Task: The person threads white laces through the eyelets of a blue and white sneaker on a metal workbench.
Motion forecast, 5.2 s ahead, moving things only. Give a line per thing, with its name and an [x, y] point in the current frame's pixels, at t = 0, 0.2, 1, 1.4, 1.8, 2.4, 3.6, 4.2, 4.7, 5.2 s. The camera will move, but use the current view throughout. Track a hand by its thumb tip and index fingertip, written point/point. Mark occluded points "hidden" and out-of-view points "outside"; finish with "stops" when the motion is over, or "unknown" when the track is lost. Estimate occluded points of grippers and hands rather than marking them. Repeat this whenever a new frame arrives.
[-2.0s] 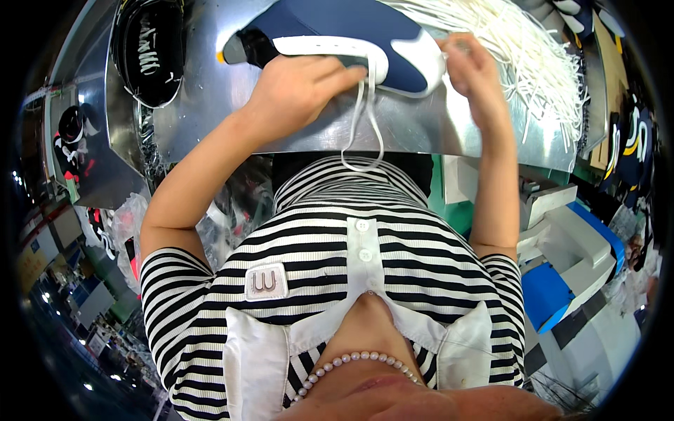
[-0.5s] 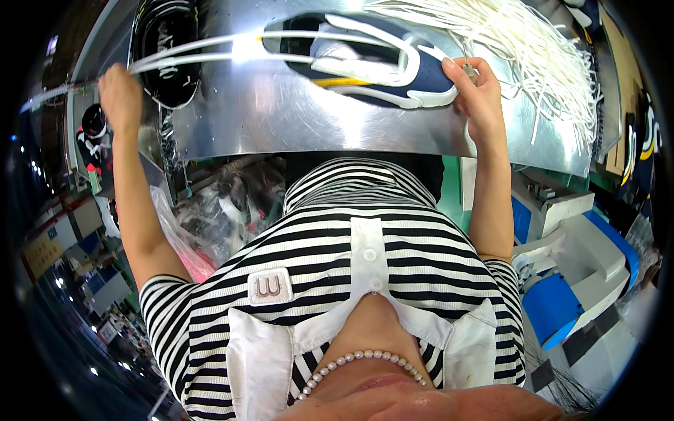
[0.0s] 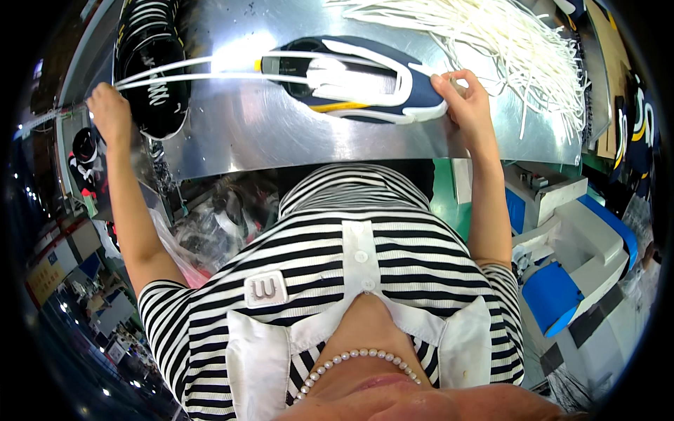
blue and white sneaker: [356, 80] [360, 76] [339, 85] [334, 81] [341, 84] [343, 84] [343, 89] [351, 90] [352, 82] [346, 89]
white shoelace: [216, 68] [221, 52] [379, 96] [380, 109] [375, 111] [377, 113] [278, 56] [374, 89] [373, 89] [363, 101]
small lacing awl: [459, 86] [464, 86] [408, 69] [392, 74] hidden hidden hidden hidden hidden [379, 98]
left hand: [115, 88]/[113, 88] [133, 61]/[133, 58] [342, 62]/[343, 83] [366, 76]/[362, 81] [362, 82]/[361, 84] [367, 85]/[366, 88] [188, 94]/[209, 62] [360, 111]/[350, 97] [363, 114]/[360, 100] [364, 126]/[359, 118]
right hand: [437, 77]/[445, 81] [435, 77]/[444, 81] [383, 70]/[385, 57] [370, 81]/[385, 58] [390, 89]/[397, 88] [392, 90]/[399, 89] [385, 41]/[379, 45] [401, 103]/[395, 95] [380, 113]/[389, 110] [378, 104]/[375, 94]

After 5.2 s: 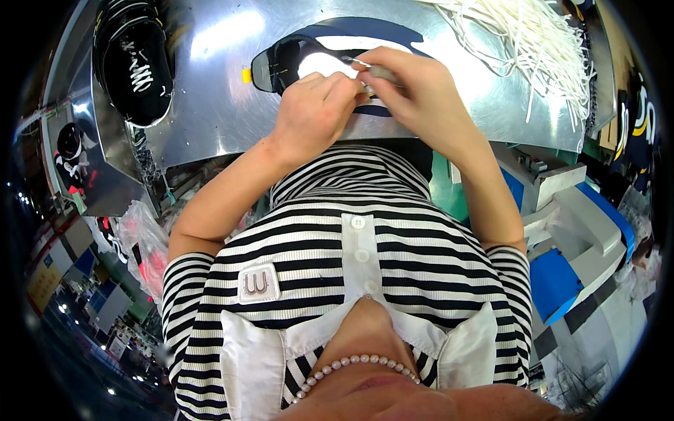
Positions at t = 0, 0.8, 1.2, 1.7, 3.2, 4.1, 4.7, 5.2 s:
blue and white sneaker: [339, 63] [329, 78] [337, 80] [338, 67] [333, 25] [335, 42] [338, 40] [333, 52]
white shoelace: [358, 76] [370, 88] [375, 96] [353, 83] [369, 32] [370, 39] [378, 38] [366, 46]
small lacing awl: [377, 72] [374, 46] [399, 77] [353, 78] hidden [406, 42] [398, 76] [379, 69]
left hand: [359, 103]/[354, 94] [356, 74]/[330, 42] [344, 72]/[328, 51] [333, 70]/[332, 42] [353, 51]/[355, 35] [360, 64]/[353, 46] [363, 59]/[349, 47] [357, 79]/[354, 65]
right hand: [376, 79]/[372, 67] [351, 55]/[350, 52] [374, 72]/[381, 70] [359, 65]/[370, 53] [390, 128]/[392, 120] [377, 35]/[383, 25] [390, 77]/[397, 76] [365, 59]/[383, 56]

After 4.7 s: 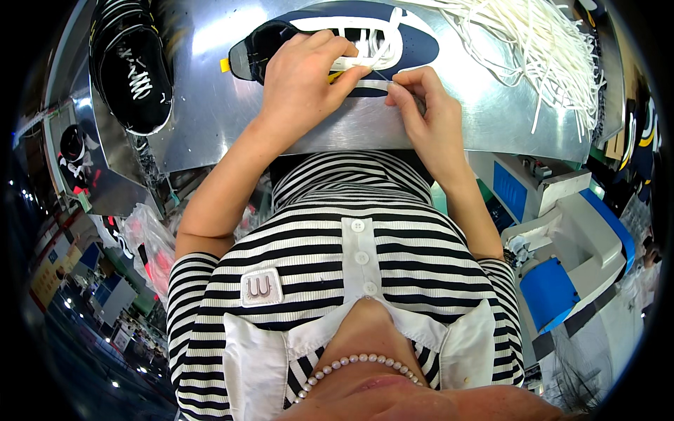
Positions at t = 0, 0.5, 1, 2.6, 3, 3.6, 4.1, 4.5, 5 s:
blue and white sneaker: [337, 48] [332, 60] [319, 56] [343, 74] [329, 77] [328, 75] [327, 80] [333, 68] [331, 67]
white shoelace: [379, 46] [367, 54] [351, 93] hidden [368, 80] [366, 84] [355, 88] [363, 74] [366, 62]
small lacing awl: [400, 86] [379, 79] [356, 73] hidden [388, 42] [402, 74] [402, 65] [402, 58] [410, 49]
left hand: [363, 69]/[349, 55] [357, 89]/[354, 75] [337, 93]/[343, 86] [353, 106]/[362, 89] [355, 65]/[328, 35] [349, 72]/[331, 38] [340, 74]/[337, 39] [344, 52]/[325, 12] [345, 69]/[350, 34]
right hand: [392, 88]/[399, 86] [366, 68]/[385, 63] [365, 78]/[364, 66] unknown

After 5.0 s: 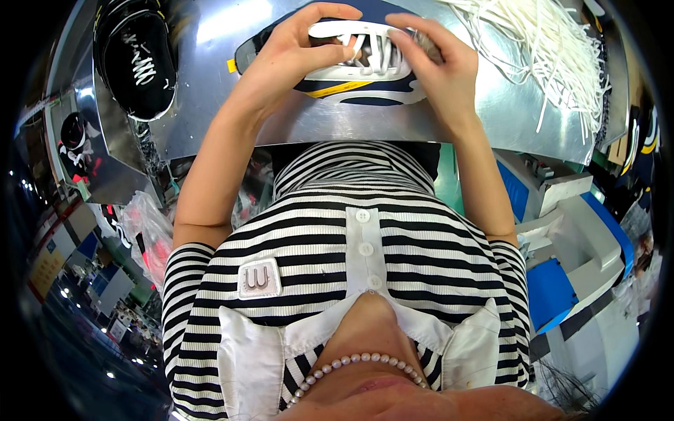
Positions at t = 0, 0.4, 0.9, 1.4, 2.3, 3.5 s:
blue and white sneaker: [339, 55] [342, 60] [355, 48] [347, 51] [349, 45] [356, 58]
white shoelace: [375, 51] [377, 62] [369, 52] [374, 58] [375, 44] [389, 62]
small lacing awl: [419, 40] [407, 44] [391, 97] [436, 114] [401, 70] hidden
left hand: [354, 57]/[359, 23] [362, 58]/[368, 28] [351, 23]/[366, 11] [334, 74]/[334, 31] [350, 70]/[346, 51] [359, 90]/[369, 68]
right hand: [390, 40]/[389, 23] [391, 53]/[376, 37] [360, 99]/[348, 90] [392, 105]/[389, 93] [367, 67]/[368, 67] [429, 77]/[424, 74]

